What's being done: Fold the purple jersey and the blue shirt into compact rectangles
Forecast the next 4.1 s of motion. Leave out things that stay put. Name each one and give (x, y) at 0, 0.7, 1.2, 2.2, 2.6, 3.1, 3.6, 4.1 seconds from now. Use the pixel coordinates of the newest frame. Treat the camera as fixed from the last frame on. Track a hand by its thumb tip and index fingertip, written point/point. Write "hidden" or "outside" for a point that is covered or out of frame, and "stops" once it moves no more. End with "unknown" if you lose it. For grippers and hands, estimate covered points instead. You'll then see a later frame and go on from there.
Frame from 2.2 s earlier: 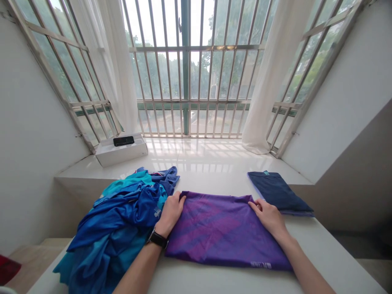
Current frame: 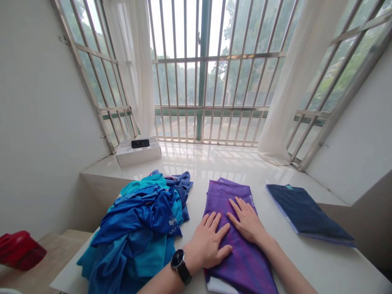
purple jersey: (233, 235) (232, 230) (229, 229) (230, 225) (227, 224) (230, 224) stops
left hand: (234, 250)/(231, 224) (239, 259)/(238, 231) unknown
right hand: (228, 214)/(229, 200) (239, 229)/(234, 222) (248, 254)/(243, 255) (225, 266)/(224, 240) (223, 242)/(224, 248) (223, 240)/(233, 242) (225, 234)/(232, 239) (225, 239)/(225, 236)

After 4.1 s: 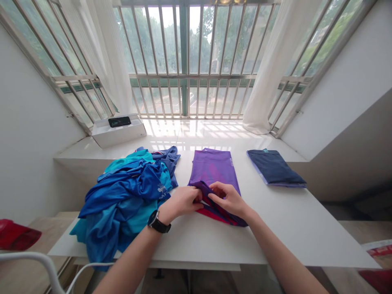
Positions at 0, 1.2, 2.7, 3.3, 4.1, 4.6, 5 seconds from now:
purple jersey: (214, 182) (213, 183) (222, 189) (218, 190) (230, 211) (217, 197) (212, 194)
left hand: (200, 206)/(199, 202) (222, 227)/(223, 210) (190, 192)/(189, 189) (211, 227)/(207, 201) (215, 194)/(205, 191) (216, 182)/(209, 168) (213, 177)/(208, 164)
right hand: (209, 195)/(208, 193) (216, 189)/(213, 181) (220, 201)/(223, 205) (245, 182)/(246, 183) unknown

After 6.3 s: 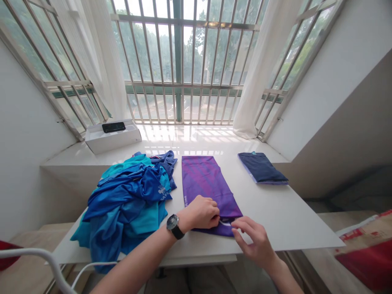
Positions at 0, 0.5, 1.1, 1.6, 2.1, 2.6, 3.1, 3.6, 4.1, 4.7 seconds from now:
left hand: (217, 217)/(213, 219) (215, 206)/(215, 209) (214, 217)/(214, 218) (212, 214)/(211, 216) (208, 215)/(213, 216) (211, 214)/(213, 217) (199, 218)/(204, 220) (189, 227)/(195, 228) (182, 225)/(185, 225) (202, 240)/(203, 212)
right hand: (235, 229)/(231, 228) (226, 231)/(221, 233) (224, 217)/(221, 216) (227, 216)/(225, 209) (224, 212)/(227, 207) (227, 210)/(222, 203) (230, 215)/(223, 215) (235, 224)/(225, 223) (235, 234)/(226, 226) (210, 242)/(204, 218)

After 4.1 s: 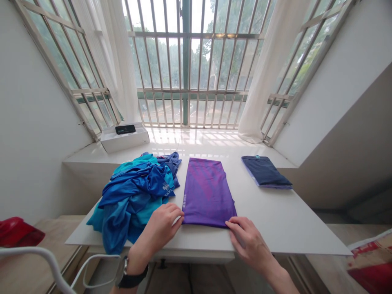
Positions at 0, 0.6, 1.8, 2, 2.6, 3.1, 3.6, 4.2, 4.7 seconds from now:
purple jersey: (207, 191) (208, 192) (213, 200) (212, 200) (213, 197) (206, 178) (205, 174) (211, 183) (212, 184)
left hand: (183, 219)/(186, 219) (202, 235)/(204, 209) (196, 212)/(196, 216) (197, 202)/(195, 208) (211, 218)/(212, 201) (212, 195)/(209, 181) (212, 193)/(209, 178) (207, 186)/(207, 185) (205, 184)/(198, 185)
right hand: (234, 232)/(225, 224) (210, 238)/(205, 215) (234, 213)/(232, 220) (232, 206)/(233, 214) (228, 211)/(224, 203) (218, 186)/(211, 184) (215, 182)/(209, 178) (214, 182)/(216, 185) (216, 184)/(222, 185)

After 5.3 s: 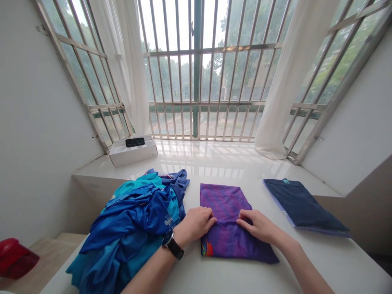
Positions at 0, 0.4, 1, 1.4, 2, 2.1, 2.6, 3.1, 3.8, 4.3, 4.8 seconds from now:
purple jersey: (228, 220) (228, 221) (228, 221) (229, 221) (226, 219) (226, 219) (232, 230) (233, 227) (232, 242) (232, 257) (233, 254)
left hand: (216, 219)/(211, 221) (216, 220)/(210, 224) (213, 222)/(204, 222) (213, 214)/(211, 214) (213, 221)/(211, 221) (211, 219)/(209, 220) (232, 248)/(235, 246) (224, 229)/(214, 228) (234, 246)/(227, 225) (229, 227)/(226, 220) (224, 226)/(220, 206)
right hand: (237, 220)/(242, 226) (238, 221)/(242, 227) (243, 221)/(249, 225) (244, 214)/(248, 219) (241, 222)/(243, 221) (239, 222)/(241, 221) (238, 226)/(248, 229) (238, 218)/(243, 218) (235, 214)/(235, 201) (230, 218)/(225, 208) (229, 214)/(234, 201)

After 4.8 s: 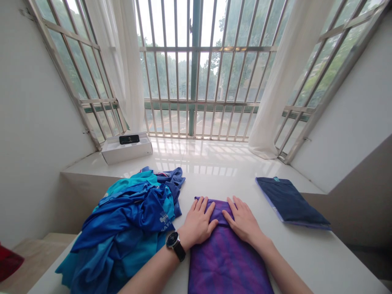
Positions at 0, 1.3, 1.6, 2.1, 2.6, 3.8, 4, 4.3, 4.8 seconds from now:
purple jersey: (225, 247) (224, 226) (218, 211) (216, 205) (219, 203) (216, 205) stops
left hand: (218, 221)/(215, 202) (233, 268)/(228, 249) (222, 240)/(220, 236) (216, 221)/(216, 223) (199, 214)/(203, 214) (196, 203)/(192, 208) (199, 208)/(192, 209) (197, 215)/(195, 209) (192, 217)/(189, 216)
right hand: (223, 211)/(228, 198) (229, 201)/(230, 188) (227, 206)/(224, 204) (231, 238)/(223, 229) (238, 215)/(238, 221) (234, 207)/(244, 219) (235, 207)/(241, 214) (236, 207)/(240, 213) (236, 207)/(243, 216)

